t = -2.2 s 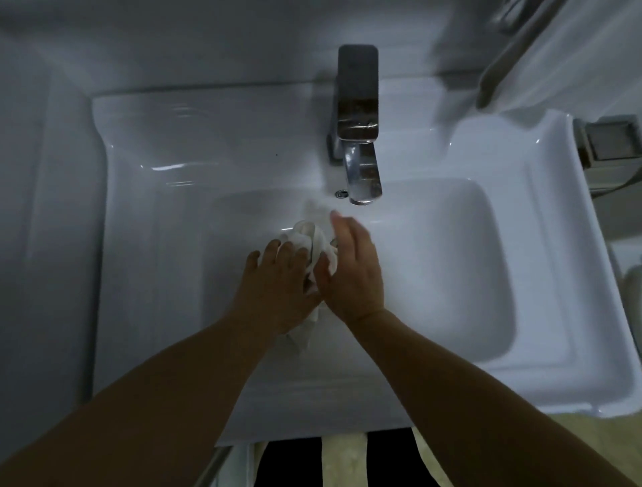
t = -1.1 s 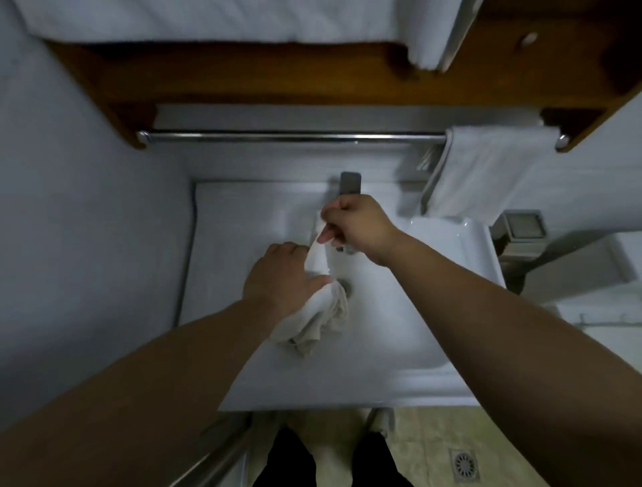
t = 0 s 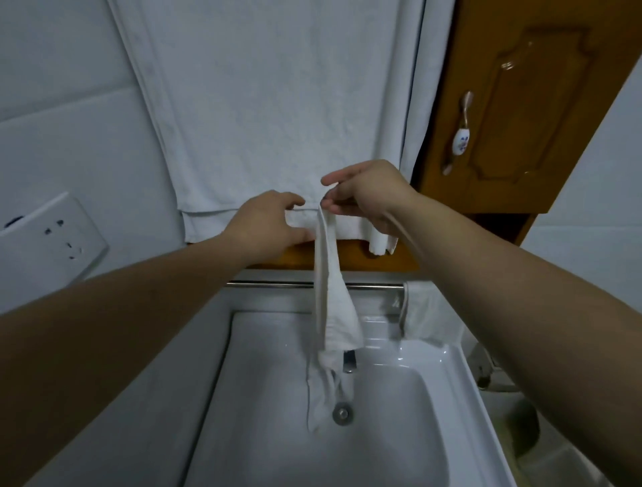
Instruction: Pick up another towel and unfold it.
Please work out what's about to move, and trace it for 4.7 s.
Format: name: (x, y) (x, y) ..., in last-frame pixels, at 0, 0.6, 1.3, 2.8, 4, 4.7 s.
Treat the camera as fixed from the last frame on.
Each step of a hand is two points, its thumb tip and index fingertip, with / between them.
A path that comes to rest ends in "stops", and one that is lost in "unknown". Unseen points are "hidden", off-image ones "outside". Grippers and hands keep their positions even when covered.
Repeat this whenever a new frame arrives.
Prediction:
small white towel: (332, 321) (327, 287) (337, 281) (335, 307) (348, 339) (343, 362)
left hand: (318, 231)/(302, 198) (346, 193)/(344, 189) (348, 179)/(346, 183) (336, 243)/(336, 251) (308, 284)/(280, 303) (330, 306)/(337, 313)
right hand: (336, 199)/(326, 187) (335, 166)/(336, 160) (346, 144)/(336, 136) (358, 219)/(347, 226) (408, 267)/(401, 256) (346, 296)/(342, 297)

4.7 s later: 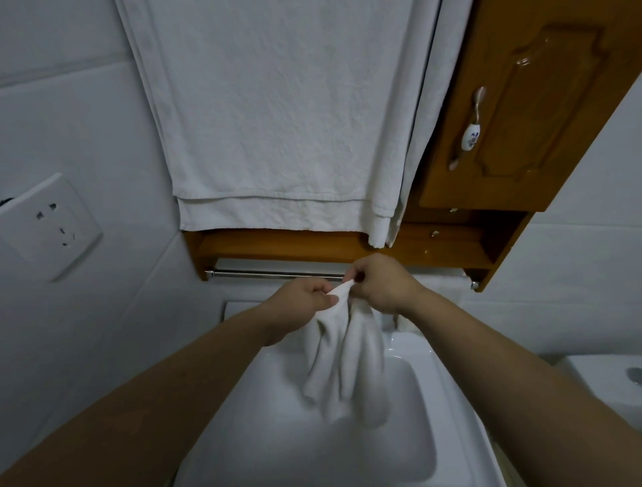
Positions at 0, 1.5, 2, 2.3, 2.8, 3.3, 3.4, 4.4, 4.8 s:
small white towel: (346, 353) (332, 346) (333, 357) (351, 325) (331, 354) (327, 356) (333, 359) (344, 360) (333, 362)
left hand: (334, 298)/(340, 305) (326, 280)/(325, 301) (337, 299)/(325, 316) (325, 299)/(318, 316) (330, 287)/(329, 309) (326, 296)/(340, 305) (327, 299)/(341, 310) (329, 288)/(334, 288) (336, 295)/(341, 301)
right hand: (349, 289)/(345, 289) (354, 281)/(352, 264) (356, 286)/(346, 291) (384, 271)/(377, 274) (342, 294)/(340, 290) (338, 300)/(331, 287) (334, 304)/(331, 293) (344, 295)/(342, 296) (340, 303)/(339, 301)

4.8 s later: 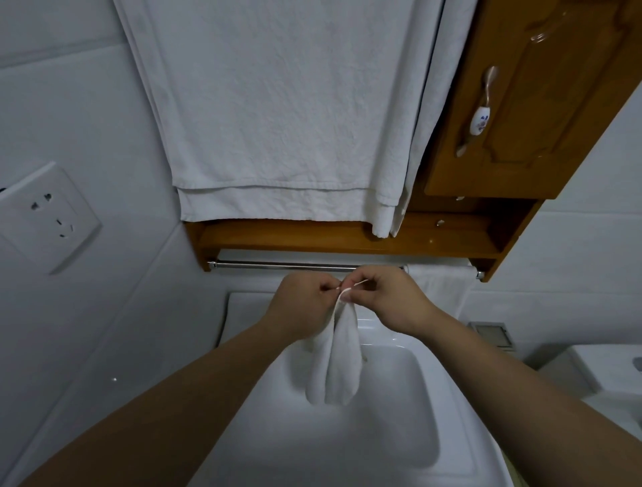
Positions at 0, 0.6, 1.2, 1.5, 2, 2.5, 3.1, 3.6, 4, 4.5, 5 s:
small white towel: (336, 353) (344, 375) (338, 351) (333, 355) (340, 337) (333, 319) (327, 311) (318, 313) (313, 319) (329, 308) (340, 310)
left hand: (339, 285)/(345, 292) (336, 297)/(341, 299) (348, 290)/(347, 283) (341, 287)/(349, 273) (316, 250)/(320, 244) (275, 238)/(277, 234) (255, 232)/(254, 226) (232, 229)/(230, 221) (233, 226)/(232, 221) (230, 228)/(226, 220) (281, 235)/(276, 231)
right hand: (343, 294)/(342, 292) (341, 304)/(346, 300) (344, 293)/(350, 284) (342, 277)/(335, 288) (349, 303)/(358, 306) (408, 312)/(414, 323) (431, 303)/(432, 304) (417, 302)/(409, 312) (419, 307)/(407, 319) (431, 265)/(429, 273) (422, 250)/(418, 241)

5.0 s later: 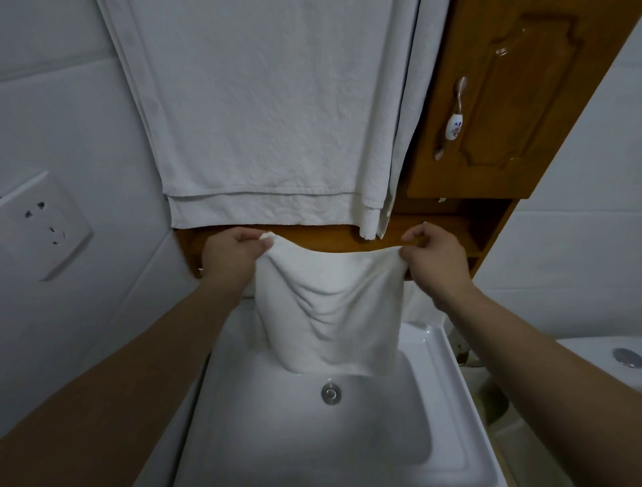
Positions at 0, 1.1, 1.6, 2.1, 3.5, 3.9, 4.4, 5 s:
small white towel: (329, 309) (328, 302) (323, 300) (375, 334) (375, 303) (338, 301) (343, 318) (332, 335)
left hand: (271, 239)/(266, 235) (325, 232)/(326, 225) (352, 231)/(353, 221) (353, 246)/(339, 238) (310, 299)/(306, 305) (325, 254)/(326, 264) (330, 258)/(337, 261) (329, 264)/(336, 271)
right hand: (405, 249)/(401, 240) (342, 242)/(342, 242) (342, 250)/(337, 227) (336, 258)/(349, 262) (424, 189)/(415, 197) (378, 226)/(372, 235) (337, 268)/(331, 258) (340, 301)/(338, 269)

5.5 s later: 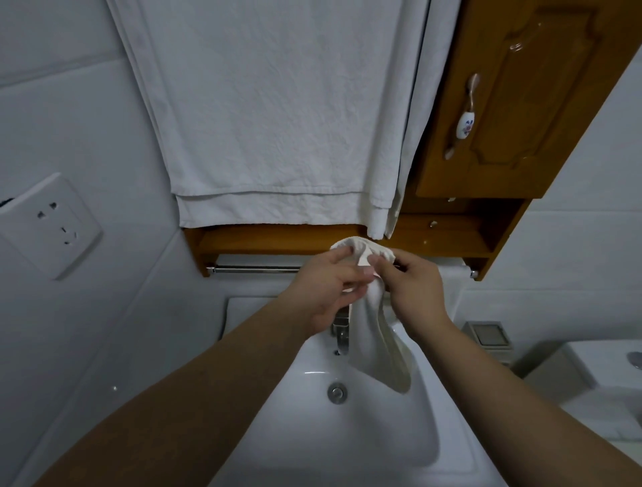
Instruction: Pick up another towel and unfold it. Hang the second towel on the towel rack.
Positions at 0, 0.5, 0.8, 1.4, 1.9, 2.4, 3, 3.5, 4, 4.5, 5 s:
small white towel: (372, 321) (349, 325) (369, 327) (335, 345) (384, 327) (375, 304) (350, 262) (306, 299) (278, 301) (266, 280) (284, 302)
left hand: (370, 271)/(364, 250) (350, 270)/(351, 250) (355, 269)/(346, 247) (352, 266)/(334, 235) (356, 301)/(351, 272) (338, 280)/(340, 270) (318, 235)/(317, 236) (279, 246)/(276, 248) (245, 284)/(247, 288) (240, 281)/(242, 272) (267, 264)/(254, 269)
right hand: (376, 255)/(367, 253) (383, 250)/(376, 255) (363, 256)/(356, 257) (361, 276)/(351, 266) (379, 268)/(368, 268) (401, 235)/(390, 237) (388, 202)/(382, 197) (345, 243)/(340, 242) (309, 274)/(301, 273) (276, 280)/(282, 260) (268, 285)/(290, 274)

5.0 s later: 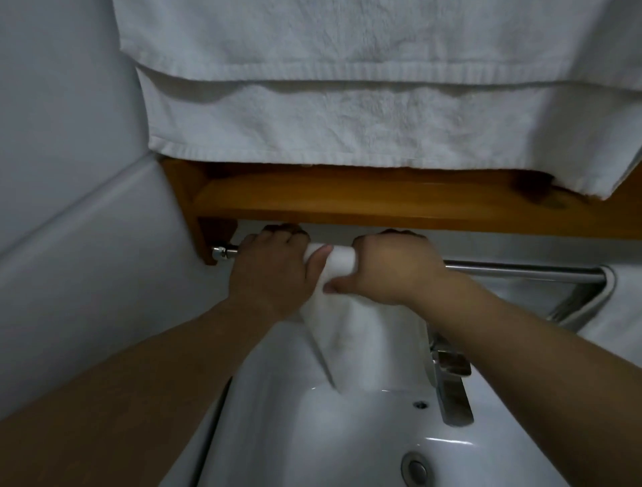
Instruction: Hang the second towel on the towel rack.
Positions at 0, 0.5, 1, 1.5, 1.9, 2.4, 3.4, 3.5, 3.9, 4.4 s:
small white towel: (351, 321) (347, 306) (334, 300) (338, 311) (331, 307) (314, 296) (317, 303) (327, 306) (332, 305) (316, 273)
left hand: (322, 246)/(295, 256) (295, 239)/(273, 255) (284, 249)/(275, 264) (339, 252)/(326, 249) (329, 263)/(323, 242) (291, 235)/(288, 233) (364, 248)/(336, 261) (373, 259)/(348, 252) (353, 263)/(334, 243) (343, 339)/(318, 310)
right hand: (322, 286)/(365, 268) (337, 241)/(371, 273) (326, 225)/(330, 229) (350, 292)/(364, 252) (334, 286)/(357, 246) (357, 275)/(385, 257) (358, 290)/(387, 255) (359, 290)/(384, 252) (361, 283)/(368, 220) (396, 344)/(389, 300)

